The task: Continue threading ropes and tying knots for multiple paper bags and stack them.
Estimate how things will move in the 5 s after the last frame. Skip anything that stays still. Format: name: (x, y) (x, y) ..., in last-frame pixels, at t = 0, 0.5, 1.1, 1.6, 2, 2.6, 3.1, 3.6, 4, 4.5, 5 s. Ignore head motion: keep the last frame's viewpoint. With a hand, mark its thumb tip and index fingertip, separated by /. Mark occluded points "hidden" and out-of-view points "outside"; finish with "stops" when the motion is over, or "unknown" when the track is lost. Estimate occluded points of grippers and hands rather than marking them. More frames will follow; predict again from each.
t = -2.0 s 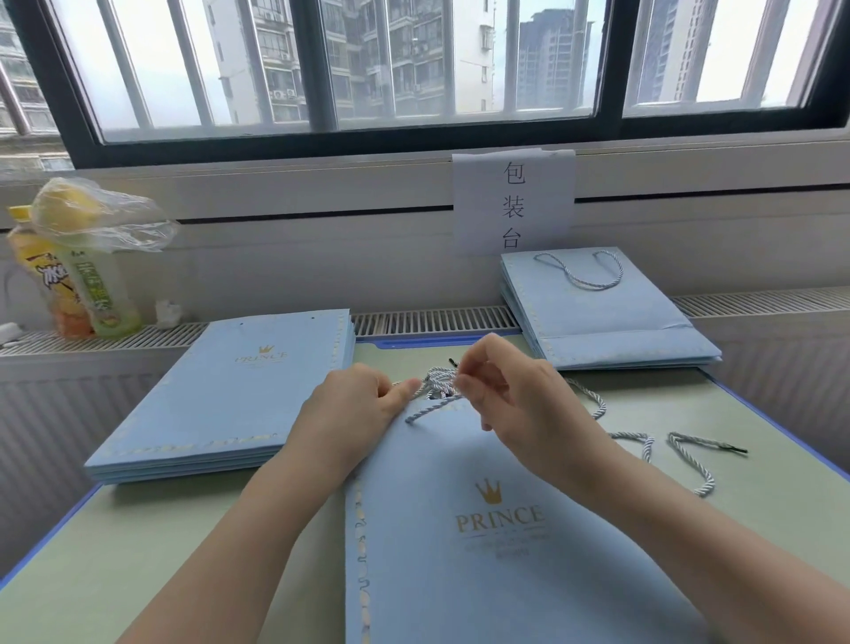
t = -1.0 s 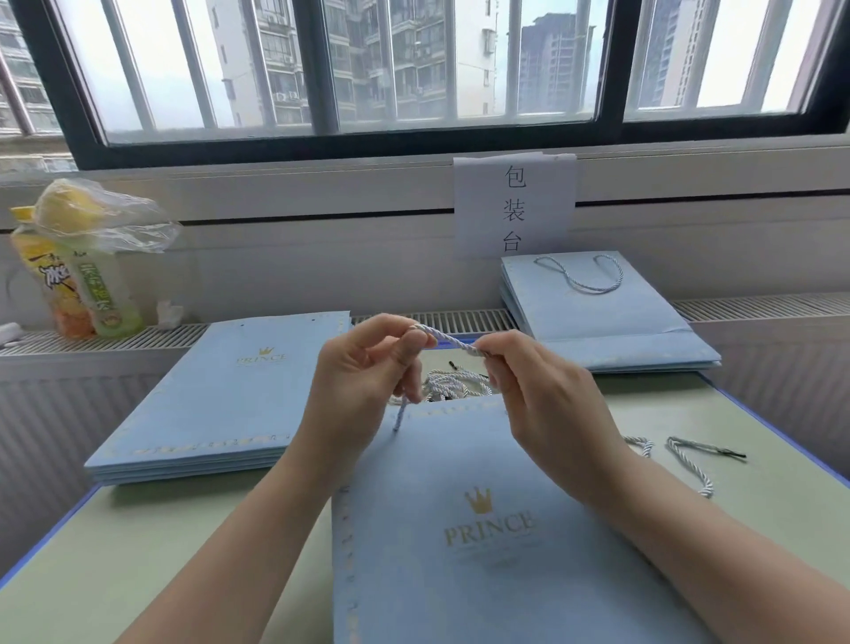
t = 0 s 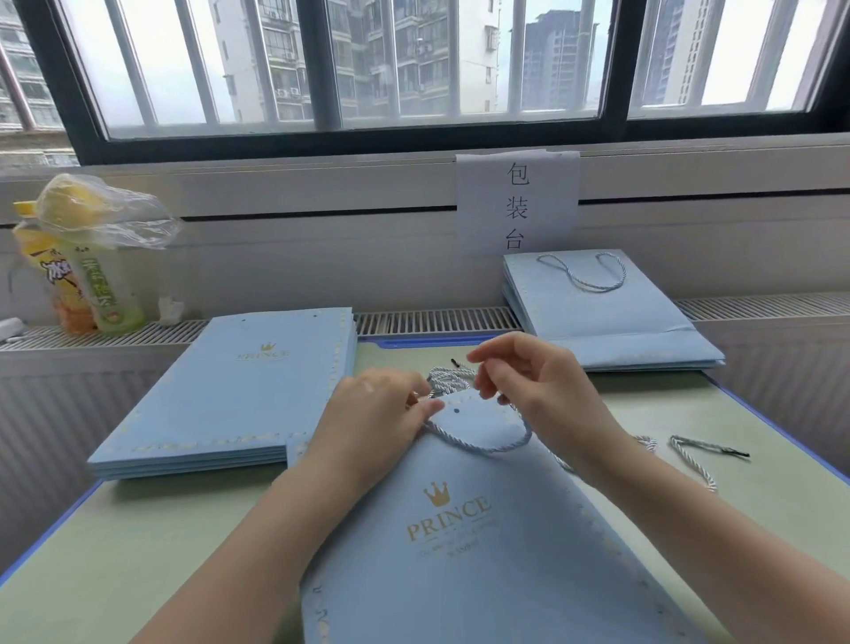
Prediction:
light blue PRINCE paper bag: (471, 551) (472, 574) (465, 577) (466, 578) (463, 585) (463, 590) (458, 592) (460, 597) (458, 593) (497, 538) (504, 480)
silver twisted rope: (491, 449) (479, 476) (472, 479) (471, 493) (465, 505) (463, 526) (460, 532) (462, 540) (464, 536) (514, 439) (549, 383)
left hand: (440, 392)/(433, 384) (442, 419)/(411, 431) (442, 413)/(423, 437) (430, 417)/(440, 423) (443, 404)/(443, 425) (436, 393)/(438, 436) (429, 390)/(417, 415) (427, 400)/(433, 430) (427, 391)/(426, 435) (407, 361)/(404, 374) (421, 364)/(441, 381)
right hand: (488, 360)/(466, 363) (455, 412)/(444, 414) (451, 418)/(451, 421) (432, 421)/(434, 428) (433, 419)/(425, 410) (427, 427)/(425, 429) (432, 434)/(417, 420) (430, 433)/(419, 428) (433, 443)/(420, 438) (531, 322)/(519, 326) (558, 314)/(541, 310)

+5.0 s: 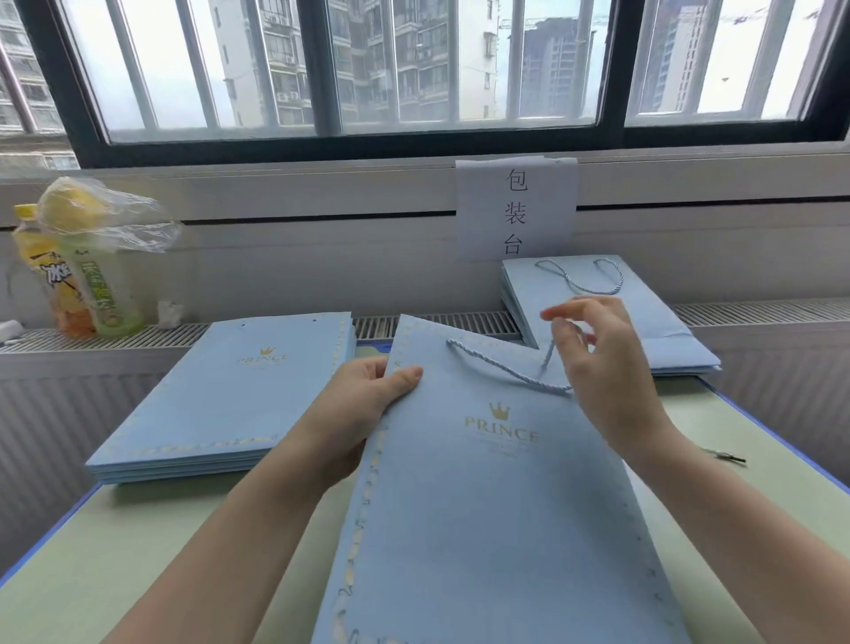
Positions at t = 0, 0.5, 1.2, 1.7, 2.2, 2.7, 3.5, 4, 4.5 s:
light blue PRINCE paper bag: (502, 485) (476, 434) (403, 358) (482, 299) (482, 280) (448, 424) (497, 476) (542, 539) (533, 547)
silver twisted rope: (547, 388) (484, 375) (416, 344) hidden hidden hidden hidden hidden hidden
silver twisted rope: hidden hidden hidden hidden hidden hidden (569, 312) (510, 336) (469, 321)
left hand: (421, 368)/(440, 385) (378, 339)/(397, 347) (309, 305)/(321, 324) (462, 339)/(497, 353) (344, 303)/(350, 285) (354, 322)/(376, 326) (386, 333)/(382, 318) (418, 390)/(416, 383) (453, 384)/(468, 395)
right hand: (557, 319)/(539, 315) (480, 375)/(492, 391) (411, 498)/(403, 369) (495, 358)/(478, 334) (575, 292)/(557, 307) (550, 368)/(535, 386) (606, 279)/(574, 265) (533, 313)/(524, 303) (506, 343)/(483, 315)

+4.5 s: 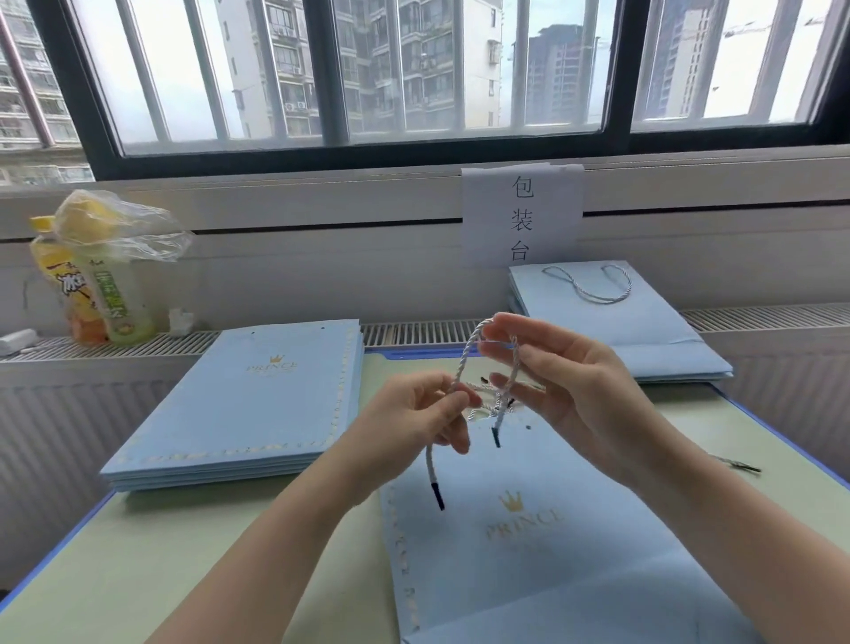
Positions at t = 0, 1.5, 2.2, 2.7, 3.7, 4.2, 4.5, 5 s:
light blue PRINCE paper bag: (545, 558) (526, 560) (528, 551) (534, 538) (539, 555) (551, 554) (552, 563) (562, 543)
silver twisted rope: (478, 329) (534, 428) (594, 432) (560, 412) (566, 421) (509, 372) (532, 343) (510, 406)
left hand: (463, 392)/(477, 403) (419, 384)/(437, 396) (400, 356)/(431, 402) (395, 338)/(421, 381) (421, 351)/(391, 415) (446, 401)/(377, 421) (429, 413)/(371, 430) (452, 372)/(427, 396)
right hand: (515, 351)/(492, 323) (446, 414)/(487, 443) (430, 411)/(461, 443) (426, 407)/(433, 402) (431, 413)/(441, 402) (498, 343)/(501, 357) (526, 318)/(517, 327) (481, 366)/(474, 368)

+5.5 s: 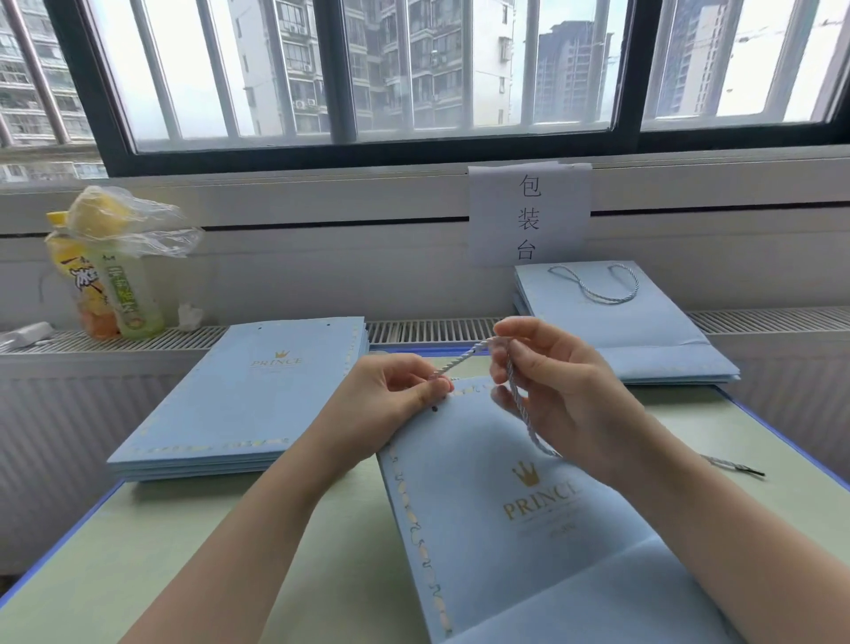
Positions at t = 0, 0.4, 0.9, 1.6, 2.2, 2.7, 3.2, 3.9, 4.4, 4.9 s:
light blue PRINCE paper bag: (558, 544) (556, 547) (556, 545) (550, 546) (549, 547) (545, 548) (539, 548) (540, 552) stops
silver twisted rope: (513, 378) (519, 375) (496, 396) (470, 383) (468, 390) (486, 414) (468, 418) (483, 422) (481, 423) (493, 365)
left hand: (451, 381)/(454, 394) (456, 383)/(457, 369) (464, 394)/(466, 397) (459, 385)/(459, 406) (444, 391)/(457, 413) (417, 344)/(431, 400) (424, 335)/(412, 402) (431, 343)/(413, 409) (436, 355)/(398, 417) (445, 385)/(434, 398)
right hand: (500, 351)/(495, 336) (506, 354)/(500, 342) (481, 369)/(470, 354) (452, 397)/(444, 374) (461, 387)/(455, 388) (433, 410)/(447, 417) (433, 412)/(436, 424) (431, 414)/(439, 419) (432, 411)/(437, 415) (493, 338)/(488, 344)

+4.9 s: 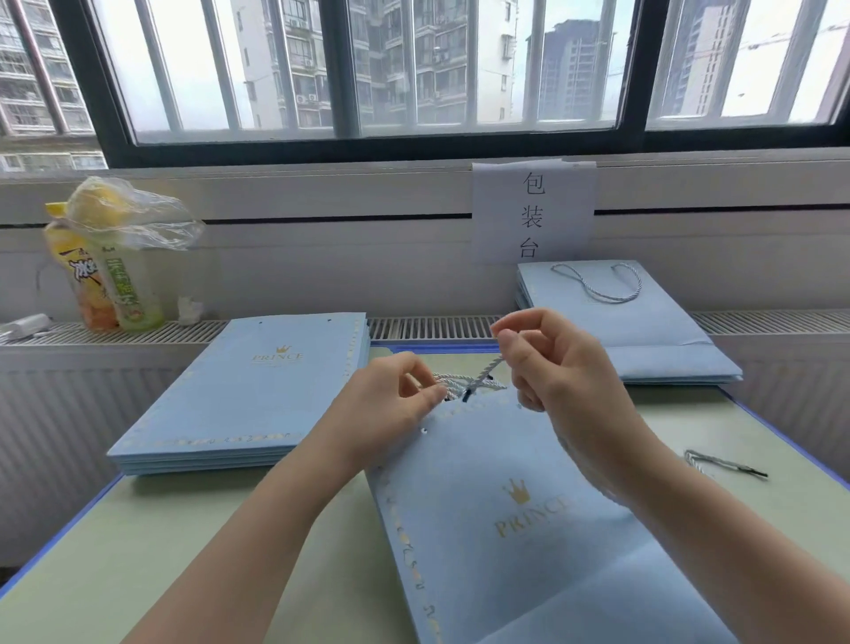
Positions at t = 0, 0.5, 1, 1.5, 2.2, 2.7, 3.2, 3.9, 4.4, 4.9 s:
light blue PRINCE paper bag: (547, 551) (562, 537) (562, 535) (557, 537) (547, 544) (543, 549) (540, 552) (547, 548) (553, 551) (552, 588)
silver twisted rope: (498, 361) (482, 364) (497, 353) (485, 439) (491, 486) (491, 483) (500, 512) (443, 434) (469, 380) (516, 375)
left hand: (448, 382)/(437, 394) (431, 365)/(456, 371) (459, 372)/(464, 395) (456, 365)/(457, 399) (417, 330)/(438, 389) (411, 325)/(413, 396) (423, 325)/(413, 405) (438, 373)/(408, 408) (424, 410)/(446, 378) (409, 470)/(425, 461)
right hand: (499, 334)/(493, 340) (501, 352)/(476, 359) (512, 341)/(487, 340) (459, 371)/(448, 380) (455, 405)/(448, 410) (441, 414)/(441, 418) (427, 411)/(429, 413) (435, 430)/(450, 431) (474, 362)/(467, 364) (556, 357)/(528, 344)

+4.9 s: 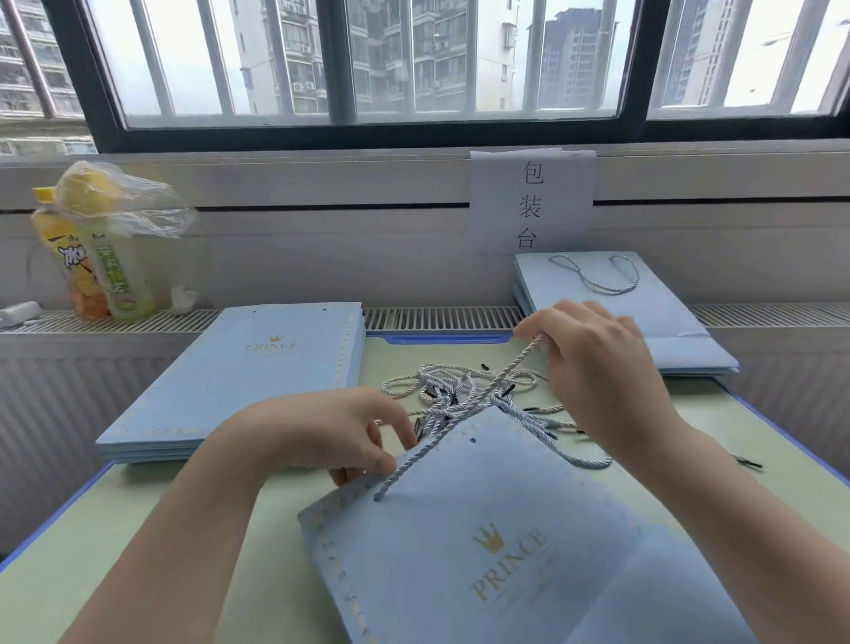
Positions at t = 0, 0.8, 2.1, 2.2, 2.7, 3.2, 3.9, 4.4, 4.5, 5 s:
light blue PRINCE paper bag: (545, 578) (540, 582) (540, 582) (540, 582) (538, 583) (525, 575) (523, 576) (525, 582) (529, 565) (572, 498)
silver twisted rope: (511, 365) (503, 487) (505, 503) (504, 503) (501, 499) (486, 504) (491, 524) (483, 538) (491, 508) (570, 401)
left hand: (402, 460)/(419, 451) (487, 428)/(488, 413) (479, 385)/(476, 412) (488, 398)/(494, 414) (467, 427)/(461, 428) (446, 407)/(446, 410) (433, 436)/(465, 431) (441, 418)/(441, 444) (440, 378)/(440, 429) (441, 357)/(445, 386)
right hand: (552, 347)/(524, 333) (472, 388)/(464, 386) (469, 372)/(465, 378) (471, 377)/(459, 380) (477, 389)/(469, 385) (463, 396)/(457, 399) (454, 399)/(447, 402) (457, 393)/(445, 394) (484, 361)/(473, 364) (616, 282)/(597, 278)

